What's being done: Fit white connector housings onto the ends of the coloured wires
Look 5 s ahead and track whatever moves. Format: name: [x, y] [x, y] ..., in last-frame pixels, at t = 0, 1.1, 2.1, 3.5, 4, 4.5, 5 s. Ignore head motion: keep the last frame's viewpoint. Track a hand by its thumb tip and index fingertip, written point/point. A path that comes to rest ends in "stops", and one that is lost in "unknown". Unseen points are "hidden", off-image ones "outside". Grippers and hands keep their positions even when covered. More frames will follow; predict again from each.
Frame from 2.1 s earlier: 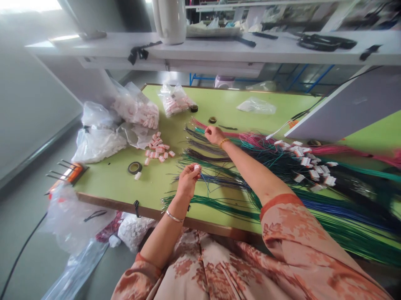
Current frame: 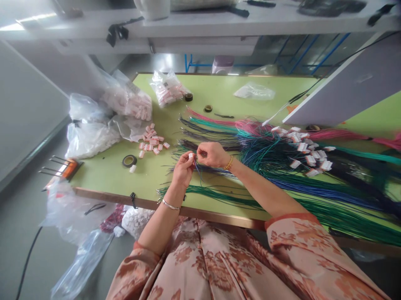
white connector housing: [191, 156] [191, 156] [192, 156] [194, 146] stops
teal wire: hidden hidden [207, 120] [199, 144] [201, 145] [198, 145] hidden
left hand: [194, 157]/[191, 153] [195, 156]/[191, 153] [195, 156]/[191, 153] [199, 146]/[195, 144] stops
right hand: [199, 156]/[199, 157] [197, 157]/[197, 159] [209, 121]/[207, 122] [202, 144]/[202, 145] [202, 145]/[204, 146] [201, 146]/[202, 149] [202, 136]/[202, 139]

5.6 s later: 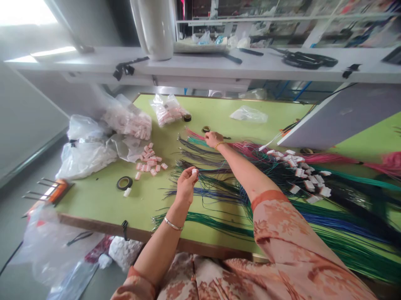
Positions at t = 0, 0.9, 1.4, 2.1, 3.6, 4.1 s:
pink wire: [204, 137] [191, 131] [190, 123] [196, 166] [198, 171] [198, 171]
right hand: [207, 140]/[205, 141] [194, 132]/[193, 133] [192, 125]/[190, 126] [197, 167]/[198, 167] [198, 172]/[199, 173] [200, 172]/[200, 173]

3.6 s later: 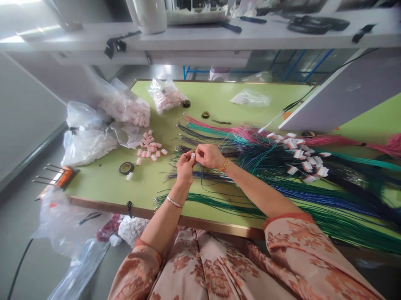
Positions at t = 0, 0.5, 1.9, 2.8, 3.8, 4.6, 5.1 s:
white connector housing: hidden hidden hidden hidden [134, 172] [156, 189] [161, 189]
left hand: [197, 155]/[193, 153] [198, 156]/[194, 153] [182, 150]/[185, 146] [127, 165]/[137, 163] [138, 170]/[136, 170] [156, 192]/[156, 182] [161, 194]/[162, 184]

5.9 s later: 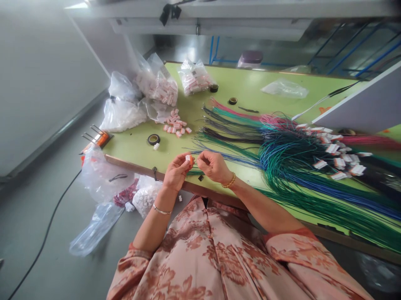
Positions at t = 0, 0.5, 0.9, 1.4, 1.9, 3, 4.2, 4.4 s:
white connector housing: [188, 157] [189, 157] [189, 157] [189, 159] [190, 159] [190, 161] [197, 155] [200, 157]
blue wire: hidden hidden hidden hidden hidden [207, 149] [203, 156] [203, 157]
left hand: [190, 160]/[188, 155] [193, 159]/[189, 155] [193, 159]/[189, 156] [194, 160]/[190, 158] [195, 160]/[191, 157] [193, 162]/[192, 159] [200, 158]/[197, 153] [203, 159]/[199, 154]
right hand: [197, 162]/[200, 165] [196, 162]/[200, 165] [196, 162]/[199, 165] [195, 164]/[198, 168] [195, 164]/[196, 168] [209, 151]/[207, 151] [204, 162]/[206, 164] [203, 162]/[206, 164]

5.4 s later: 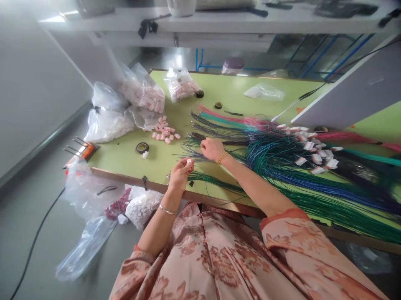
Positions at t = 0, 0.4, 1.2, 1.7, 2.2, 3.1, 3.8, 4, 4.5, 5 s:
white connector housing: [189, 162] [189, 162] [188, 157] [190, 159] [193, 160] [194, 157] [192, 158] [192, 158] [190, 155] [195, 153]
dark green wire: [200, 147] [198, 143] [196, 157] [198, 159] [197, 160] hidden hidden hidden hidden hidden
black wire: hidden hidden hidden hidden hidden [216, 141] [215, 130] [214, 128] [196, 140] [201, 153]
left hand: [193, 161]/[190, 159] [192, 162]/[190, 159] [191, 160]/[188, 155] [193, 161]/[190, 155] [196, 161]/[192, 157] [196, 158]/[194, 155] [195, 158]/[193, 156] [195, 158]/[193, 156] [194, 156]/[191, 152] [198, 156]/[195, 151]
right hand: [202, 147]/[202, 148] [200, 144]/[200, 144] [197, 159]/[199, 162] [199, 162]/[201, 166] [196, 163]/[200, 166] [217, 143]/[216, 145] [216, 133]/[216, 135] [216, 130]/[216, 132] [197, 143]/[198, 144] [202, 158]/[203, 158]

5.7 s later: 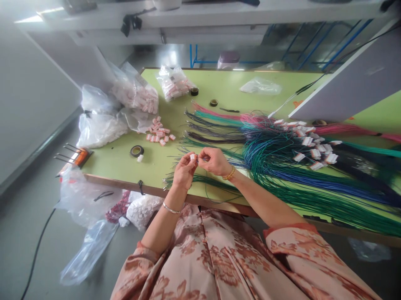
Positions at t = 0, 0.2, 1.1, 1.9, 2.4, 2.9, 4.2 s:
right hand: [198, 160]/[201, 161] [198, 158]/[201, 162] [212, 135]/[210, 136] [210, 126]/[207, 126] [212, 122]/[210, 122] [213, 135]/[212, 135] [209, 120]/[209, 121]

